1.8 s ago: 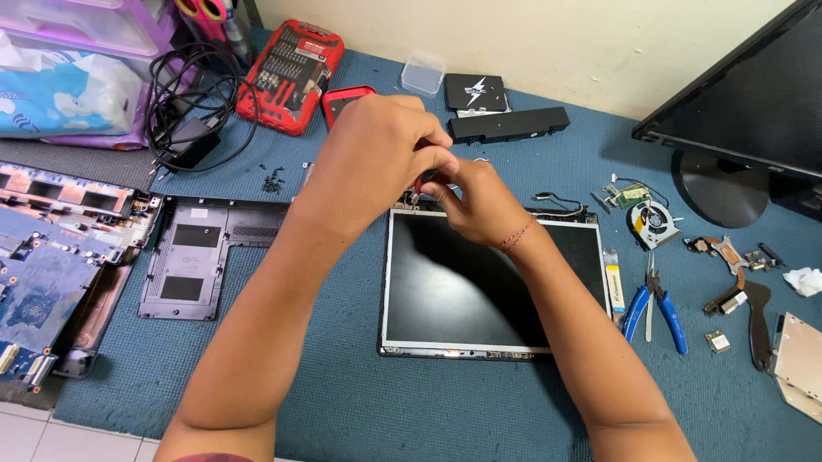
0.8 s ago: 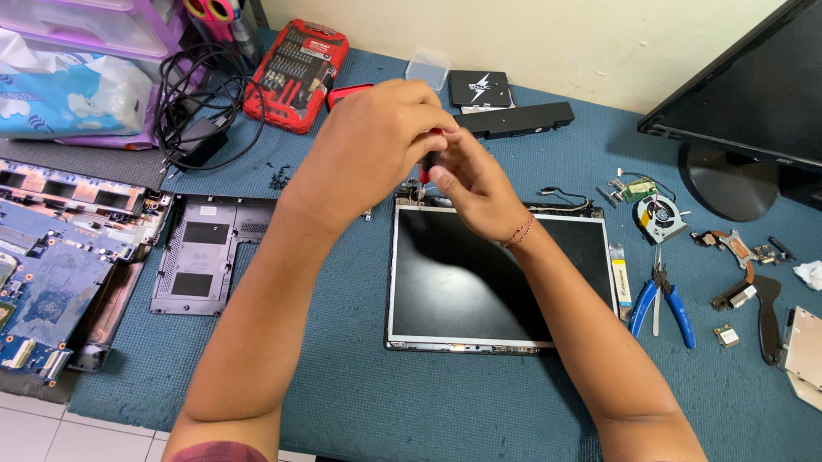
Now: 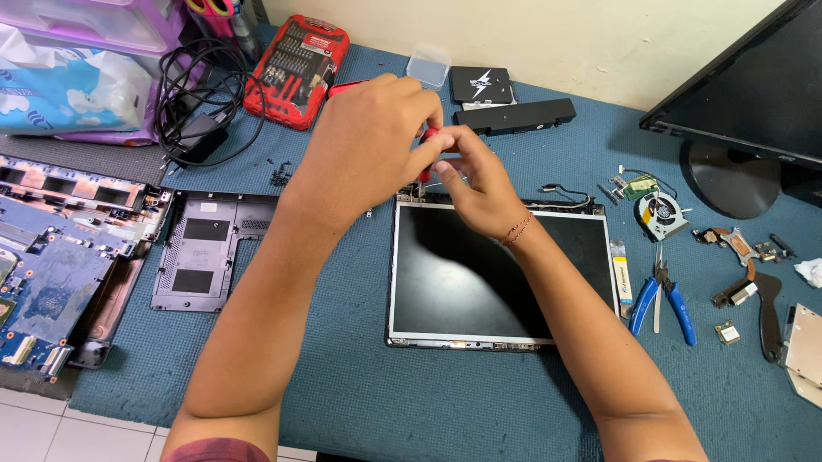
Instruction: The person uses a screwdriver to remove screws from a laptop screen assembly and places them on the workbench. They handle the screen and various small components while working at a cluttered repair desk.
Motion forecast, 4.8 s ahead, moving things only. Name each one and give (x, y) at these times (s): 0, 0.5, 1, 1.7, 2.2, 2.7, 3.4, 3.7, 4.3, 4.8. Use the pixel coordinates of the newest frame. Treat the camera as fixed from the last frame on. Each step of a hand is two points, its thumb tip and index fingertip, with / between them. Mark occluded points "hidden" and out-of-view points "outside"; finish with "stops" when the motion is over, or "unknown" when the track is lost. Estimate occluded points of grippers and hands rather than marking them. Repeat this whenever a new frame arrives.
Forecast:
red and black screwdriver: (428, 164) (429, 159) (431, 154) (540, 99) (496, 123) (438, 151) (435, 157) hidden hidden hidden
left hand: (450, 135)/(428, 131) (439, 157)/(464, 128) (457, 144)/(412, 137) (420, 155)/(415, 153) (416, 142)/(414, 124) (420, 142)/(410, 127) (438, 155)/(465, 107) (432, 155)/(453, 159) (450, 143)/(428, 154) (445, 127)/(409, 124)
right hand: (439, 164)/(432, 150) (430, 169)/(430, 142) (421, 179)/(424, 172) (535, 103)/(546, 64) (485, 129)/(492, 88) (431, 159)/(433, 132) (418, 178)/(440, 166) (412, 180)/(427, 160) (411, 173)/(422, 149) (405, 175)/(425, 157)

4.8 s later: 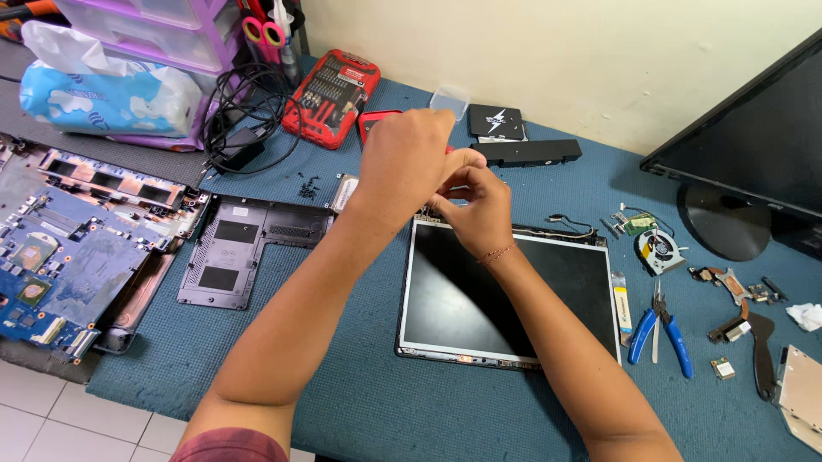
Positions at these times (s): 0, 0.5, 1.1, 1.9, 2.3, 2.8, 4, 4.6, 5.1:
red and black screwdriver: hidden (436, 182) (441, 169) (447, 164) (449, 166) (462, 168) (445, 172) (449, 169) (472, 159)
left hand: (469, 154)/(437, 149) (453, 160)/(442, 161) (449, 165)/(444, 147) (457, 165)/(454, 157) (473, 163)/(430, 157) (416, 170)/(406, 171) (472, 167)/(433, 152) (493, 171)/(440, 141) (435, 144)/(440, 129)
right hand: (425, 196)/(445, 182) (434, 193)/(430, 181) (437, 189)/(438, 170) (439, 188)/(440, 160) (431, 193)/(434, 182) (452, 174)/(458, 151) (433, 196)/(439, 189) (434, 198)/(436, 193) (471, 164)/(478, 135)

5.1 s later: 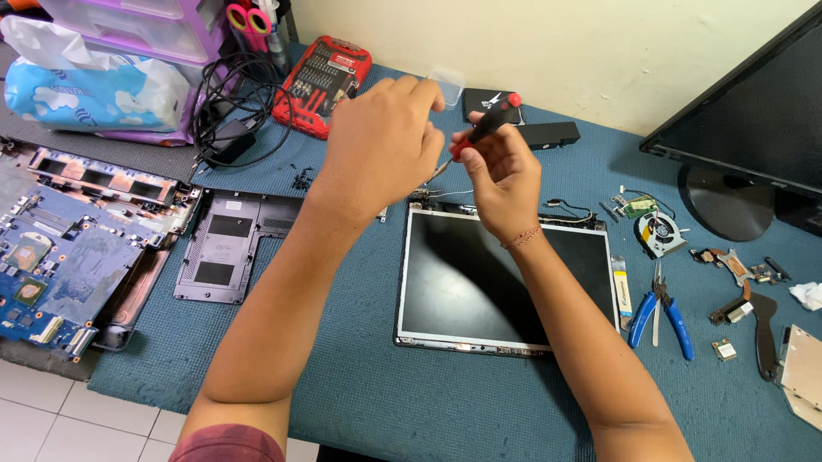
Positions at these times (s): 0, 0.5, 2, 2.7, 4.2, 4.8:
red and black screwdriver: (466, 144) (527, 117) (597, 97) (600, 138) (550, 154) (559, 165)
small metal hinge bracket: (421, 196) (421, 196) (435, 166) (473, 152) (505, 166) (524, 160)
left hand: (428, 129)/(432, 113) (424, 158)/(418, 167) (426, 168)/(423, 168) (466, 169)/(491, 132) (512, 173)/(536, 140) (512, 173)/(537, 165)
right hand: (466, 149)/(472, 119) (528, 122)/(542, 91) (596, 103)/(620, 73) (588, 138)/(582, 121) (507, 160)/(518, 155) (514, 163)/(522, 154)

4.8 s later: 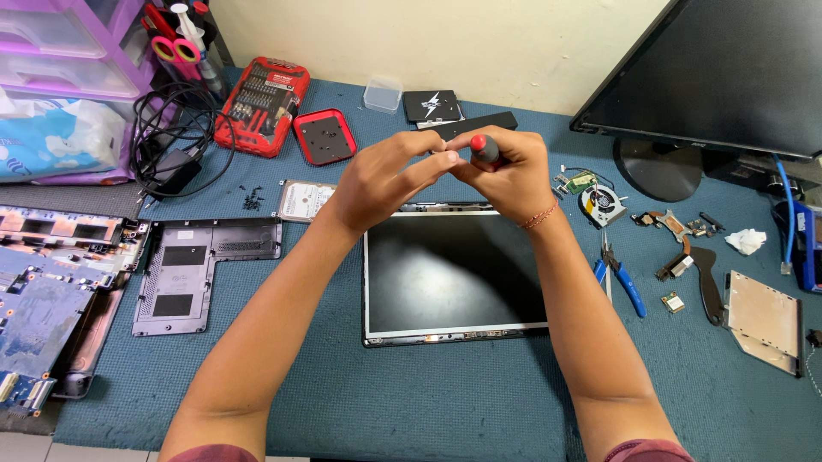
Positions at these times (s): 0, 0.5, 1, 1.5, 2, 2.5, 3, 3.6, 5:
red and black screwdriver: (485, 154) (489, 160) (494, 150) (495, 146) (485, 148) (483, 147) (485, 144) (489, 245) (482, 276)
small metal hinge bracket: (448, 153) (445, 157) (446, 159) (441, 161) (440, 160) (441, 160) (442, 158) (437, 234) (442, 235)
left hand: (444, 166)/(459, 156) (441, 169)/(454, 167) (444, 169)/(450, 162) (445, 174)/(435, 147) (447, 177)/(435, 148) (445, 175)/(434, 148) (440, 174)/(438, 145) (432, 237)/(436, 232) (439, 241)/(444, 229)
right hand: (445, 157)/(450, 148) (444, 162)/(450, 152) (450, 153)/(455, 142) (458, 145)/(450, 142) (450, 149)/(446, 154) (450, 150)/(450, 159) (456, 148)/(449, 146) (474, 248)/(467, 225) (455, 251)/(454, 230)

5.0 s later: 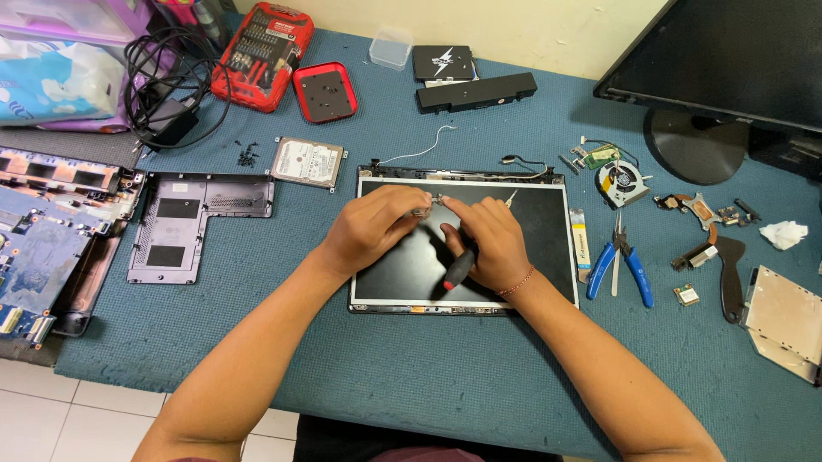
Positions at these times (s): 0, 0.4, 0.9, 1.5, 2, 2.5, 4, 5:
red and black screwdriver: (471, 252) (481, 247) (601, 175) (712, 165) (619, 174) (596, 136) (489, 191) outside
small metal hinge bracket: (430, 205) (454, 215) (577, 147) (671, 157) (595, 158) hidden (608, 166) (602, 168)
left hand: (425, 211)/(430, 199) (437, 216)/(445, 213) (434, 214)/(436, 195) (428, 217)/(429, 199) (430, 216)/(430, 198) (435, 219)/(438, 202) (428, 185)/(423, 193) (579, 151)/(582, 153)
right hand: (445, 223)/(445, 201) (455, 214)/(454, 206) (581, 161)/(583, 156) (674, 167)/(681, 163) (612, 183)/(612, 168) (575, 152)/(584, 134) (486, 202)/(502, 193) outside

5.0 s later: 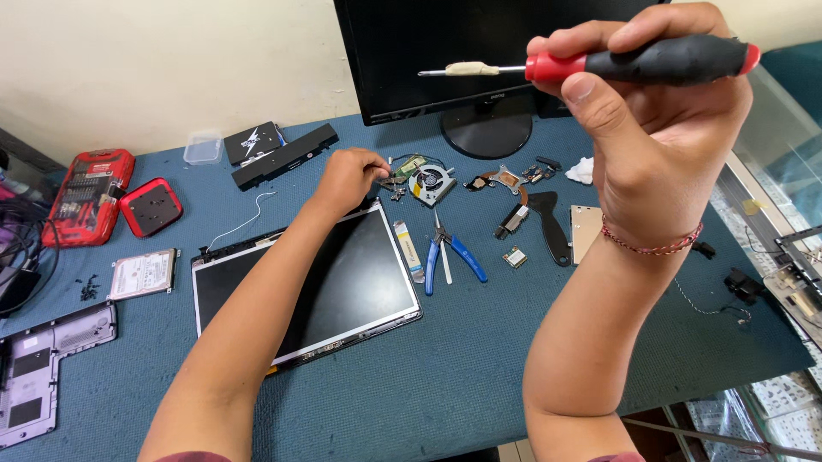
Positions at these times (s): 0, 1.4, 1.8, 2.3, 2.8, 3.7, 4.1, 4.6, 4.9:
red and black screwdriver: (584, 67) (593, 61) (587, 65) (590, 62) (570, 70) (263, 227) (259, 242) (252, 244) (203, 210)
left hand: (384, 170)/(388, 171) (354, 181)/(377, 177) (365, 190)/(377, 179) (364, 190)/(365, 184) (350, 178)/(359, 184) (184, 251)/(181, 236) (213, 255)/(210, 255) (209, 251)/(205, 255) (174, 237)/(166, 241)
right hand: (569, 71)/(624, 45) (583, 66)/(611, 48) (579, 70)/(607, 53) (579, 70)/(601, 48) (557, 76)/(589, 53) (262, 234)/(279, 216) (270, 252)/(274, 229) (286, 247)/(278, 230) (288, 242)/(279, 228)

